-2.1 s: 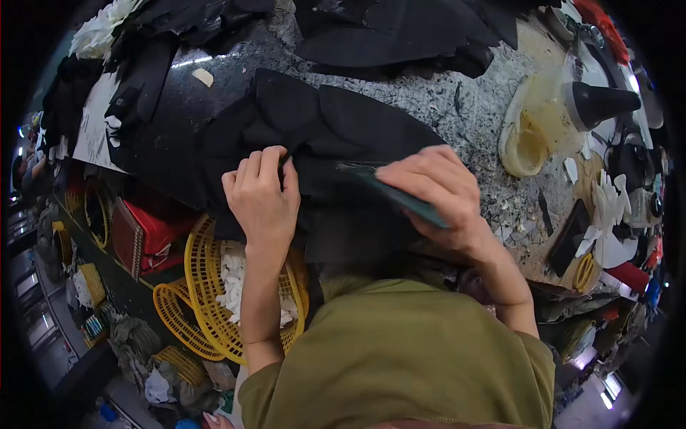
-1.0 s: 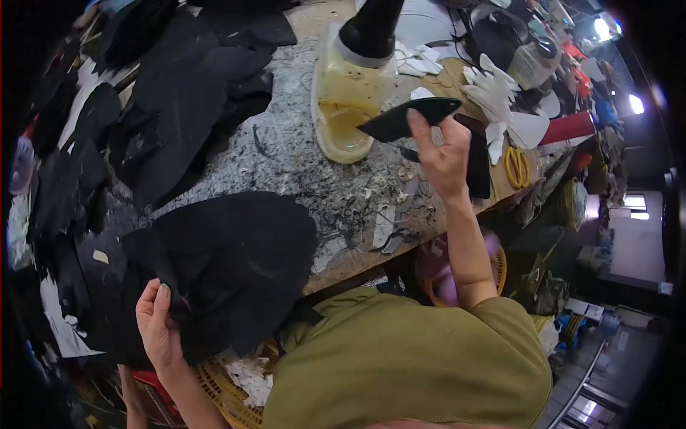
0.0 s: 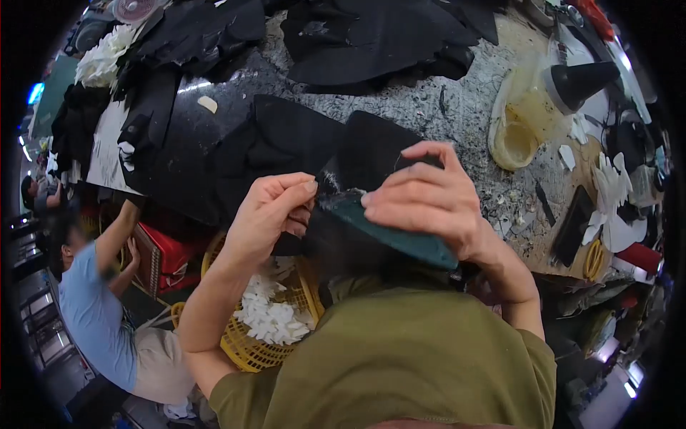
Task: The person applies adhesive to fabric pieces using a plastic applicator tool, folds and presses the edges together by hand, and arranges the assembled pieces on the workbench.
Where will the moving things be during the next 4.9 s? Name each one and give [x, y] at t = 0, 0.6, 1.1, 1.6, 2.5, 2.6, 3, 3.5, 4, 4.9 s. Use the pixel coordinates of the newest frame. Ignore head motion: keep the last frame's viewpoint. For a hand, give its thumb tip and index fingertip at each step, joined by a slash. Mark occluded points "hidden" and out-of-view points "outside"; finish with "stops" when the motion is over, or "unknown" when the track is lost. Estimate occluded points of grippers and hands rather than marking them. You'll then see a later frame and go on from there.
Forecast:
dark green plastic applicator: [392, 233] [433, 189] [368, 220] [558, 168] [413, 160] [377, 198] [437, 211] [534, 181] [544, 183] [539, 186]
black fabric piece: [370, 188] [374, 191] [376, 185] [381, 196] [368, 200] [370, 208] [359, 204] outside outside [174, 73]
left hand: [313, 181]/[316, 198] [294, 175]/[308, 177] [276, 175]/[293, 181] [290, 194]/[275, 141] [313, 194]/[278, 136] [259, 190]/[280, 134] [225, 194]/[273, 128] unknown
right hand: [391, 226]/[376, 212] [430, 188]/[423, 184] [372, 224]/[362, 205] [557, 168]/[561, 162] [392, 159]/[396, 144] [379, 197]/[372, 178] [429, 204]/[427, 204] [546, 186]/[541, 174] [551, 188]/[546, 183] [543, 187]/[544, 180]

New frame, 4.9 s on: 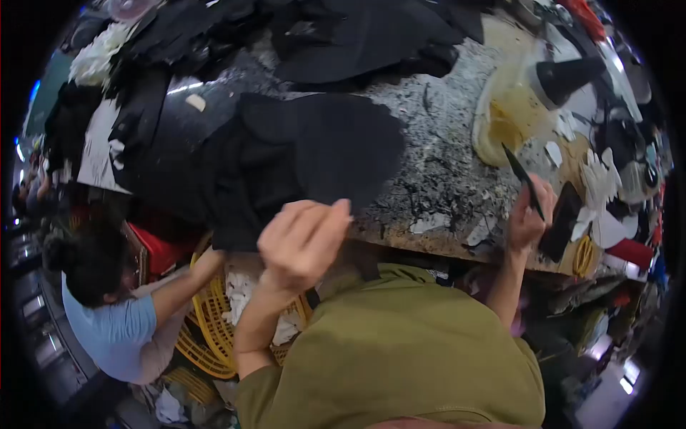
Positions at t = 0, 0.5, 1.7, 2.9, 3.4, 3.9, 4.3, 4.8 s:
dark green plastic applicator: [524, 180] [451, 172] [391, 144] [369, 159] [364, 237] [354, 137] [371, 221] [442, 177]
black fabric piece: [311, 156] [326, 182] [316, 188] [343, 193] [341, 194] [363, 192] [368, 173] [374, 184]
left hand: [339, 215]/[343, 202] [274, 173]/[264, 169] [265, 180]/[264, 178] [287, 178]/[297, 187] [293, 156]/[301, 171] [274, 172]/[289, 173] [271, 166]/[287, 165] [292, 196]/[253, 144]
right hand: [528, 181]/[529, 174] [453, 176]/[454, 164] [385, 151]/[387, 140] [364, 167]/[365, 150] [363, 232]/[354, 214] [357, 156]/[366, 157] [374, 216]/[365, 204] [432, 180]/[436, 169]

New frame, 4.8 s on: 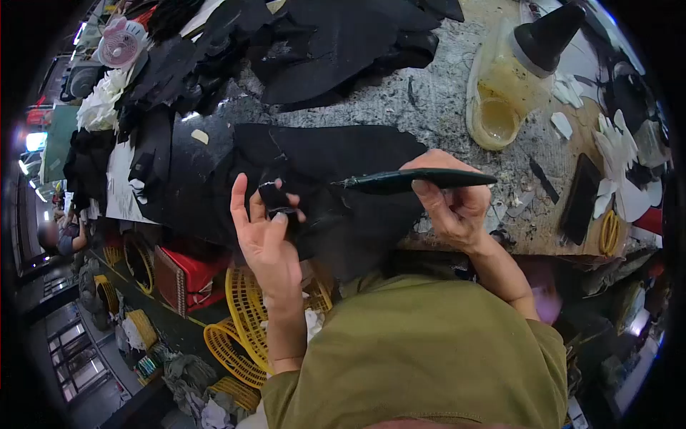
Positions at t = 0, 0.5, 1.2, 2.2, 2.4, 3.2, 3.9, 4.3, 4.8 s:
dark green plastic applicator: [418, 179] [337, 205] [555, 165] [331, 173] [330, 145] [429, 190] [540, 143] [547, 141] [541, 156]
black fabric piece: [348, 198] [346, 189] [348, 193] [334, 197] [337, 197] [295, 170] hidden hidden hidden
black fabric piece: hidden hidden hidden hidden hidden hidden [288, 188] [294, 186] [341, 187]
left hand: [284, 217]/[244, 175] [241, 203]/[247, 175] [243, 229]/[248, 199] [295, 200]/[256, 162] [287, 198]/[253, 160] [132, 181]/[189, 100] [228, 186]/[208, 160] [308, 247]/[302, 226] [376, 234]/[366, 216]
right hand: [410, 184]/[409, 172] [344, 208]/[321, 188] [555, 161]/[556, 160] [329, 174]/[316, 166] [321, 149]/[309, 139] [412, 192]/[408, 186] [551, 144]/[546, 138] [548, 137]/[547, 134] [551, 156]/[543, 153]

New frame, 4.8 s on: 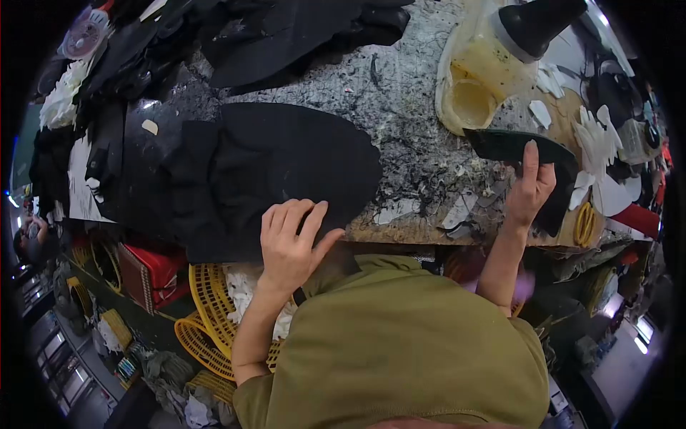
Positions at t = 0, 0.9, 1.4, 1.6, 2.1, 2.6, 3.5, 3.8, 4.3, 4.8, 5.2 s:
dark green plastic applicator: [519, 146] [412, 182] [306, 202] [313, 195] [299, 192] [510, 115] [336, 248] [348, 245] [319, 143] [408, 190] [509, 144]
black fabric piece: [292, 177] [320, 188] [307, 182] [310, 180] [330, 185] [358, 189] [320, 191] [334, 184] [331, 196] [339, 197] [356, 184]
left hand: [333, 226]/[321, 208] [272, 181]/[264, 174] [259, 180]/[256, 174] [256, 182]/[253, 176] [254, 179]/[251, 171] [264, 155]/[272, 153] [267, 177]/[262, 202] [262, 170]/[254, 198] [239, 181]/[253, 189] [235, 178]/[256, 177] [273, 196]/[241, 132]
right hand: [531, 146]/[521, 142] [403, 184]/[402, 174] [322, 193]/[296, 182] [324, 194]/[298, 184] [312, 198]/[303, 187] [508, 117]/[515, 119] [338, 234]/[319, 226] [345, 244]/[330, 229] [319, 167]/[321, 158] [404, 190]/[402, 182] [506, 143]/[512, 138]

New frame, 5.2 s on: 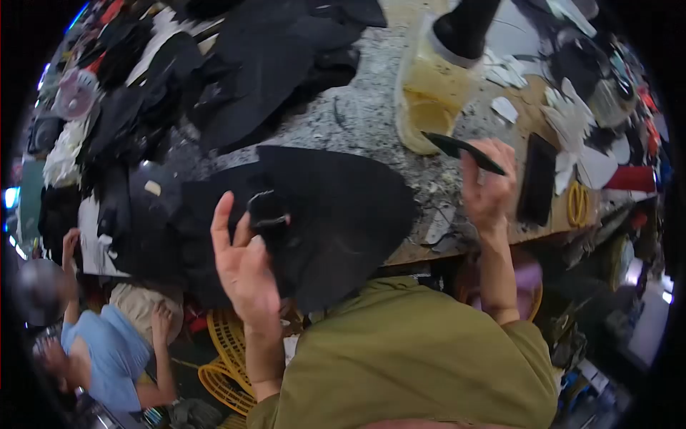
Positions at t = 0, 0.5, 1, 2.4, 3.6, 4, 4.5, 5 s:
dark green plastic applicator: [465, 151] [318, 236] [317, 283] [455, 163] [254, 261] [255, 250] [503, 137] [474, 150]
black fabric piece: [327, 220] [324, 217] [333, 203] hidden [198, 88] stops
black fabric piece: hidden hidden hidden [273, 226] [260, 233] [268, 239] [290, 224] [291, 226]
left hand: [259, 241]/[228, 191] [263, 254]/[220, 193] [182, 248]/[214, 187] [148, 188]/[132, 180] [214, 253]/[210, 249] [221, 260]/[214, 258] [216, 245]/[218, 241] [214, 222]/[221, 216]
right hand: [462, 151]/[466, 145] [308, 236]/[298, 231] [319, 275]/[306, 267] [458, 163]/[455, 152] [265, 249]/[240, 250] [262, 255]/[247, 252] [505, 133]/[506, 128] [473, 145]/[474, 147]

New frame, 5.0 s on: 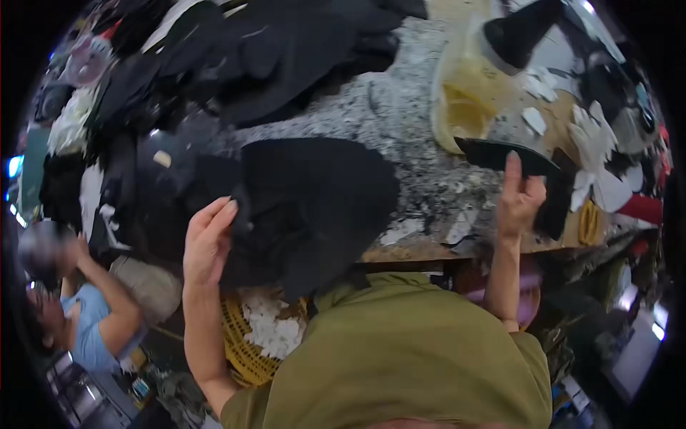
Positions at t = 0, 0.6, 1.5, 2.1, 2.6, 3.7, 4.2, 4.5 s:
dark green plastic applicator: [507, 158] [288, 215] [322, 192] [337, 234] [322, 241] [379, 239] [473, 177] [539, 161]
black fabric piece: [313, 212] [298, 232] [302, 233] [300, 223] [307, 226] [289, 207] [156, 56] hidden
left hand: [230, 201]/[238, 195] [240, 247]/[255, 246] [222, 234]/[235, 229] [215, 236]/[224, 225] [260, 259]/[202, 210] [159, 251]/[193, 178] unknown
right hand: [508, 153]/[507, 155] [282, 221]/[274, 213] [318, 194]/[316, 194] [331, 236]/[327, 229] [314, 241]/[302, 234] [375, 237]/[365, 235] [478, 176]/[475, 166] [537, 157]/[538, 154]

